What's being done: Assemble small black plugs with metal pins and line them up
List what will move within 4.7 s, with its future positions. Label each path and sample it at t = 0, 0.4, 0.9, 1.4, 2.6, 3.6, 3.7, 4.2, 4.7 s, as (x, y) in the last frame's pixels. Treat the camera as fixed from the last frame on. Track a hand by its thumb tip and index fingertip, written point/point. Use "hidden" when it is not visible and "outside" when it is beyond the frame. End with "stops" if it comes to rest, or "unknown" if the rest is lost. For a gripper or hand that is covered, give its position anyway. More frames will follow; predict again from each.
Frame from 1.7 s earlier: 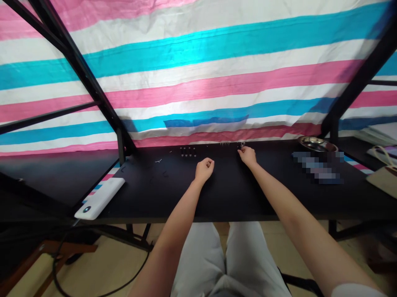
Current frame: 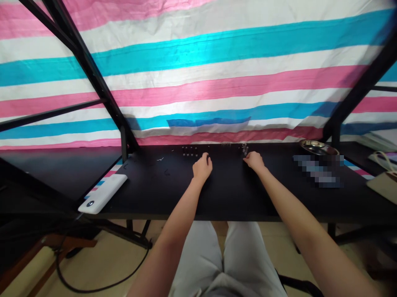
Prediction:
small black plug with metal pins: (196, 151) (198, 149) (216, 155) (218, 157) (217, 157) (215, 159) (215, 159) (214, 158) (220, 154)
left hand: (209, 160)/(208, 155) (199, 153)/(197, 146) (211, 154)/(212, 154) (215, 157)/(212, 157) (213, 156)/(212, 158) (210, 154)/(210, 166) (210, 154)/(210, 165) (210, 154)/(210, 162) (211, 155)/(210, 158)
right hand: (245, 160)/(246, 159) (225, 160)/(227, 164) (222, 151)/(221, 152) (224, 154)/(223, 157) (222, 156)/(222, 158) (220, 157)/(221, 159) (220, 157)/(220, 159) (219, 158)/(219, 158) (226, 153)/(225, 153)

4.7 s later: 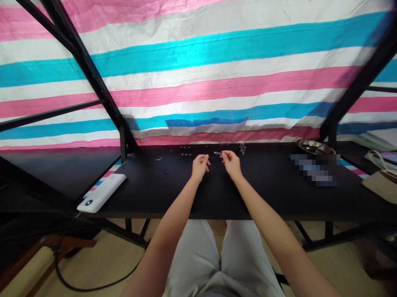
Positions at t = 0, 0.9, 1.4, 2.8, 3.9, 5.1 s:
small black plug with metal pins: (217, 153) (212, 159) (218, 160) (242, 154) stops
small black plug with metal pins: (190, 151) (190, 151) (190, 151) (190, 151) (189, 150) (215, 159)
left hand: (208, 154)/(208, 158) (212, 157)/(212, 160) (210, 156)/(209, 159) (210, 158)/(210, 160) (199, 158)/(193, 149) (213, 161)/(210, 160)
right hand: (223, 153)/(222, 153) (213, 164)/(213, 164) (214, 165)/(218, 167) (240, 158)/(241, 157) (247, 155)/(248, 155) (219, 158)/(220, 159)

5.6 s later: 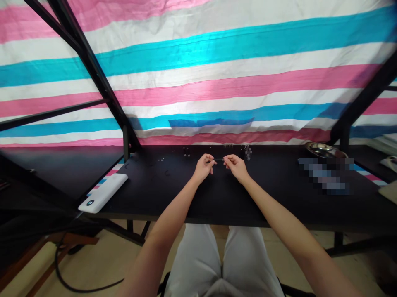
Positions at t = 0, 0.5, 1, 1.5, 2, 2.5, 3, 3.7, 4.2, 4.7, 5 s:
small black plug with metal pins: (219, 159) (224, 156) (220, 160) (221, 165) (245, 157) (245, 157) (249, 159) stops
small black plug with metal pins: (188, 152) (188, 152) (188, 152) (188, 152) (188, 152) (188, 152) (188, 152) (188, 152) (188, 150) (202, 151) (217, 157)
left hand: (216, 161)/(212, 159) (211, 157)/(208, 158) (218, 163)/(215, 163) (221, 167)/(219, 166) (214, 164)/(214, 165) (214, 165)/(216, 166) (214, 166)/(216, 166) (208, 162)/(207, 154) (190, 156)/(187, 144) (199, 152)/(198, 151) (213, 160)/(210, 158)
right hand: (225, 159)/(224, 159) (232, 155)/(231, 156) (226, 160)/(224, 159) (219, 172)/(221, 172) (241, 162)/(243, 164) (243, 160)/(244, 162) (251, 162)/(250, 160) (248, 161)/(253, 164) (250, 153)/(251, 160) (242, 154)/(242, 155) (224, 162)/(223, 157)

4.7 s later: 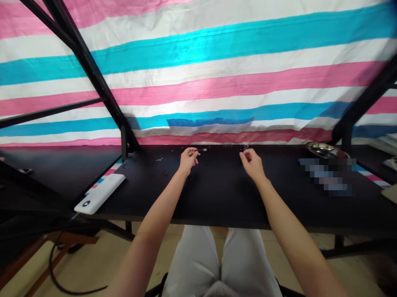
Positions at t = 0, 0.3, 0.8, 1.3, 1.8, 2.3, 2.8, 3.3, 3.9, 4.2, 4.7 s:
small black plug with metal pins: (200, 151) (215, 158) (217, 161) (217, 161) (217, 160) (218, 159) (217, 163) (217, 167) (217, 167) (218, 166) (219, 170)
left hand: (198, 152)/(196, 151) (211, 161)/(208, 159) (215, 164)/(212, 162) (214, 164)/(212, 161) (214, 163)/(211, 160) (210, 160)/(208, 159) (215, 166)/(213, 164) (217, 167)/(214, 166) (220, 172)/(218, 172) (220, 171)/(218, 171) (219, 168)/(220, 169)
right hand: (241, 155)/(241, 155) (222, 163)/(222, 158) (223, 163)/(223, 164) (223, 162)/(223, 164) (224, 162)/(223, 162) (227, 160)/(227, 161) (222, 164)/(222, 166) (220, 170)/(222, 172) (219, 175)/(221, 179) (218, 174)/(222, 179) (218, 175)/(224, 181)

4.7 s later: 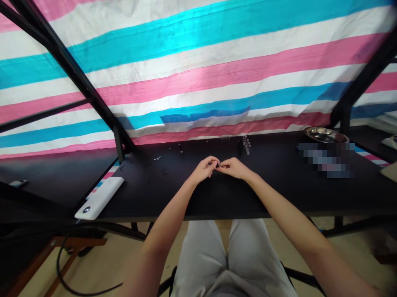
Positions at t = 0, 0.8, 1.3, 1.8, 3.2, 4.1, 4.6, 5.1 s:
small black plug with metal pins: (218, 164) (244, 152) (244, 152) (244, 152) (249, 157) stops
small black plug with metal pins: (181, 148) (181, 148) (181, 148) (181, 148) (180, 150) (196, 143) (223, 164) (225, 161)
left hand: (218, 162)/(219, 163) (216, 165)/(216, 167) (216, 166)/(216, 167) (215, 166)/(216, 167) (183, 154)/(173, 148) (194, 145)/(192, 143) (222, 166)/(219, 164) (219, 161)/(214, 160)
right hand: (218, 169)/(224, 174) (241, 155)/(243, 159) (241, 156)/(242, 160) (241, 156)/(243, 158) (246, 161)/(252, 158) (250, 150)/(249, 156) (228, 163)/(225, 159) (234, 158)/(231, 158)

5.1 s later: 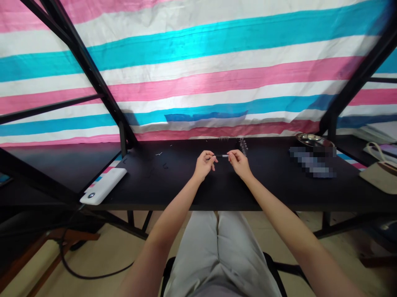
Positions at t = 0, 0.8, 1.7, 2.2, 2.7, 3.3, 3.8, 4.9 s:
small black plug with metal pins: (223, 156) (220, 159) (235, 158) (242, 155) (244, 157) (245, 159) (245, 159) hidden
left hand: (217, 156)/(212, 156) (221, 161)/(218, 160) (217, 160)/(216, 162) (219, 165)/(220, 166) (219, 165)/(220, 167) (219, 168)/(220, 168) (231, 166)/(231, 167) (229, 154)/(229, 152)
right hand: (231, 154)/(228, 155) (223, 160)/(219, 158) (232, 161)/(235, 165) (239, 157)/(240, 160) (242, 159)/(242, 159) (244, 161)/(248, 160) (244, 162)/(248, 160) (237, 161)/(236, 161)

